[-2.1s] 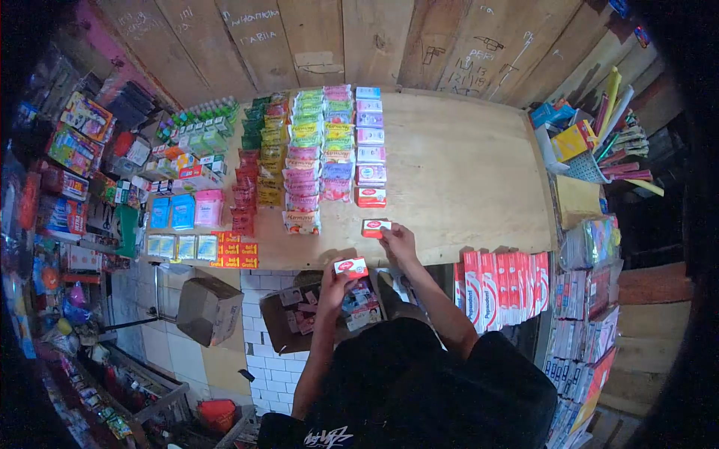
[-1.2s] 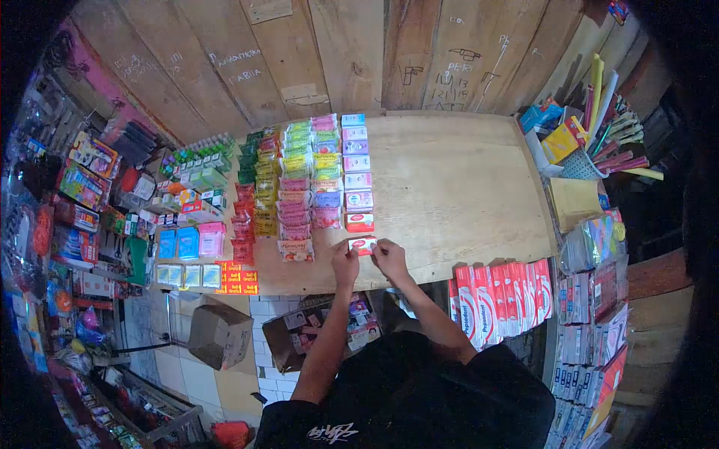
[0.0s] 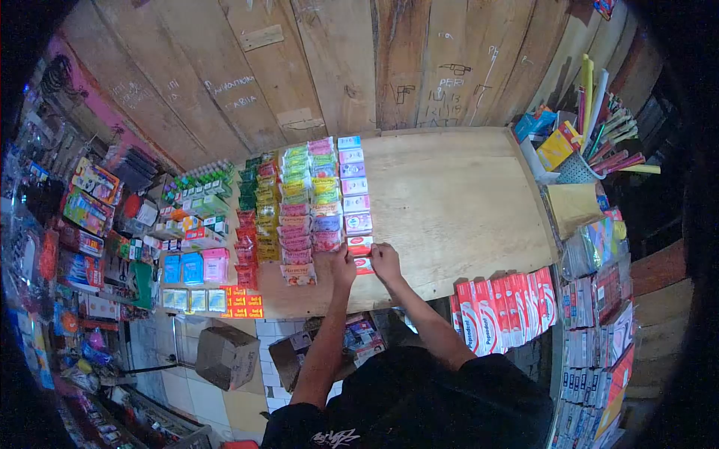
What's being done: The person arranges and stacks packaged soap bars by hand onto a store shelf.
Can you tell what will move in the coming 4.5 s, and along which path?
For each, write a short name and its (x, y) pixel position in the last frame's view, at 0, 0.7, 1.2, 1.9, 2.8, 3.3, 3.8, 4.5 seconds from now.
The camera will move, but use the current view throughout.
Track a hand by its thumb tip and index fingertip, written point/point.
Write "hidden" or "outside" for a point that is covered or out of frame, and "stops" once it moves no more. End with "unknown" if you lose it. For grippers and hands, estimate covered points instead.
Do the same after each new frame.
left hand: (350, 252)/(347, 244) (347, 264)/(346, 258) (352, 268)/(350, 260) (308, 333)/(310, 329) (350, 369)/(348, 358) (309, 356)/(306, 351) (307, 365)/(306, 358) (321, 373)/(317, 365)
right hand: (374, 245)/(373, 251) (381, 257)/(375, 259) (377, 265)/(374, 271) (390, 304)/(389, 303) (359, 362)/(353, 348) (345, 367)/(349, 354) (325, 368)/(326, 359) (337, 348)/(363, 338)

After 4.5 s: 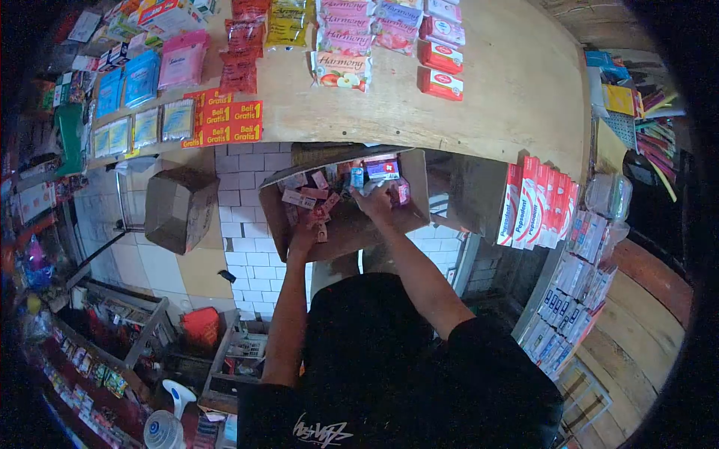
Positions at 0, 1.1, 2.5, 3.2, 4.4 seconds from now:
left hand: (316, 227)/(310, 215) (313, 222)/(302, 208) (324, 224)/(314, 207) (319, 211)/(312, 202) (341, 213)/(330, 202)
right hand: (351, 194)/(382, 184) (327, 209)/(337, 198) (387, 193)/(388, 161) (337, 202)/(352, 179) (362, 198)/(365, 189)

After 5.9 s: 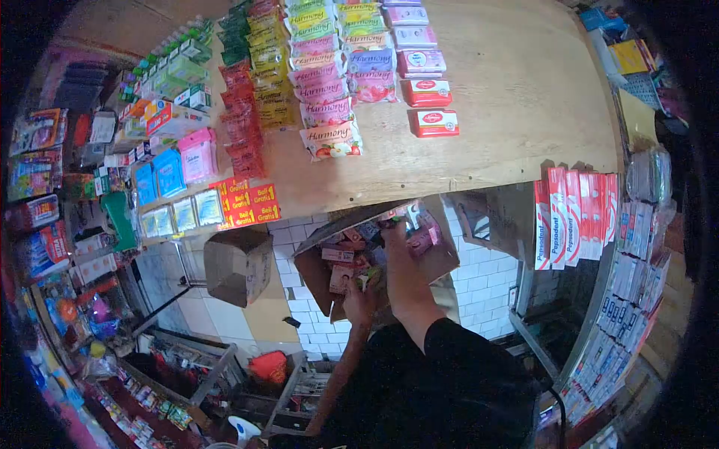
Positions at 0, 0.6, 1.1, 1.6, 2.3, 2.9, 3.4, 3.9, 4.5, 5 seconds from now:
green Dettol soap bar: (362, 282) (361, 278) (394, 247) (448, 173) (444, 166) stops
green Dettol soap bar: hidden (407, 230) (449, 197) (443, 183) (436, 175) (440, 173) (429, 167) stops
left hand: (371, 283)/(353, 277) (368, 280)/(350, 272) (371, 248)/(374, 235) (432, 171)/(427, 165) (421, 164)/(418, 159) (420, 167)/(416, 161) (377, 285)/(372, 276) (376, 289)/(372, 286) stops
right hand: (393, 209)/(392, 209) (404, 232)/(404, 233) (471, 208)/(465, 209) (473, 170)/(475, 173) (468, 170)/(469, 177) (473, 167)/(468, 168) (419, 251)/(417, 249) (384, 223)/(388, 218) (395, 227)/(395, 224) (408, 243)/(403, 232)

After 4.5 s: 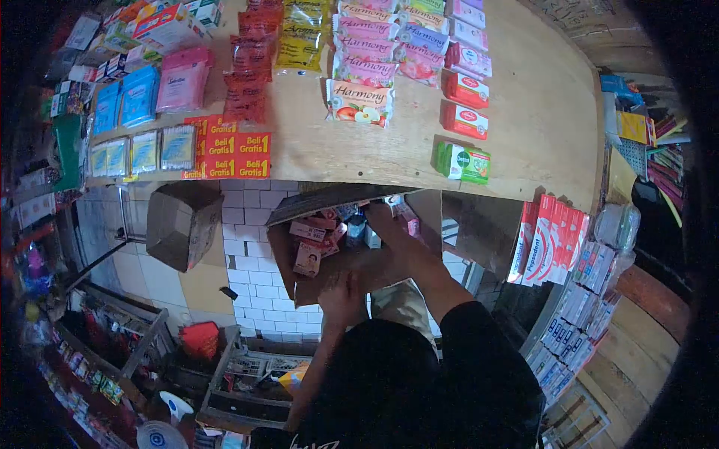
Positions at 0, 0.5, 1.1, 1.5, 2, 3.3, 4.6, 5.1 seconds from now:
light blue Nuvo soap bar: hidden (384, 234) (347, 266) (336, 260) (339, 275) (417, 157) (429, 101) (423, 100)
dark blue Lifebuoy soap bar: hidden hidden hidden (368, 209) (400, 243) (494, 158) (478, 89) (477, 87)
left hand: (355, 278)/(348, 273) (352, 278)/(344, 271) (335, 268)/(331, 265) (321, 266)/(313, 259) (317, 279)/(329, 262) (423, 159)/(421, 148) (446, 131)/(446, 94) (430, 111)/(437, 89)
right hand: (368, 213)/(367, 209) (387, 232)/(384, 220) (354, 204)/(357, 199) (356, 214)/(360, 208) (403, 244)/(391, 235) (504, 184)/(517, 147) (495, 107)/(499, 79) (495, 106)/(496, 75)

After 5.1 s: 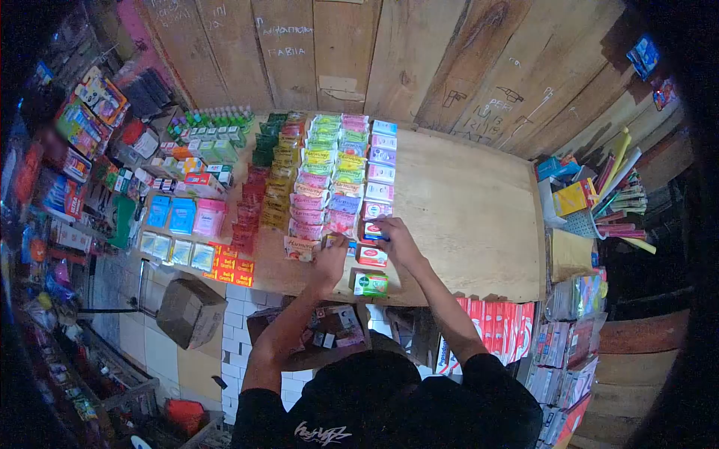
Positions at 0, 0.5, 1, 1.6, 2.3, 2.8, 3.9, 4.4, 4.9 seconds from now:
left hand: (339, 253)/(344, 239) (336, 253)/(343, 238) (293, 323)/(288, 315) (294, 366)/(294, 362) (299, 366)/(295, 359) (295, 354)/(293, 349) stops
right hand: (379, 244)/(376, 224) (379, 243)/(376, 224) (372, 288)/(371, 281) (326, 350)/(332, 345) (309, 319)/(306, 319) (311, 317)/(308, 315) unknown

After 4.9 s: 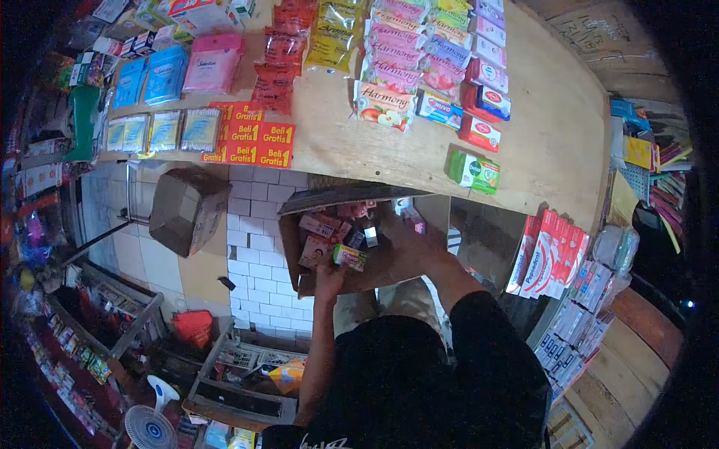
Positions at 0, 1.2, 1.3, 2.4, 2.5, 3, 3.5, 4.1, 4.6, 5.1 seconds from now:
light blue Nuvo soap bar: (440, 110) (440, 110) (440, 110) (440, 110) (443, 111) (456, 114) (474, 129) stops
dark blue Lifebuoy soap bar: (493, 102) (493, 102) (493, 102) (493, 102) (493, 102) (493, 102) (488, 101) (454, 112) (453, 110) (443, 108)
yellow-green soap bar: (349, 257) (409, 172) (413, 174) (439, 158) (434, 157) (440, 148) stops
left hand: (347, 258)/(343, 247) (405, 183)/(396, 168) (409, 181)/(401, 169) (438, 164)/(430, 163) (424, 156)/(417, 153) (430, 161)/(427, 143) (422, 154)/(417, 136) (428, 156)/(423, 142) (427, 156)/(424, 142) (419, 154)/(418, 138)

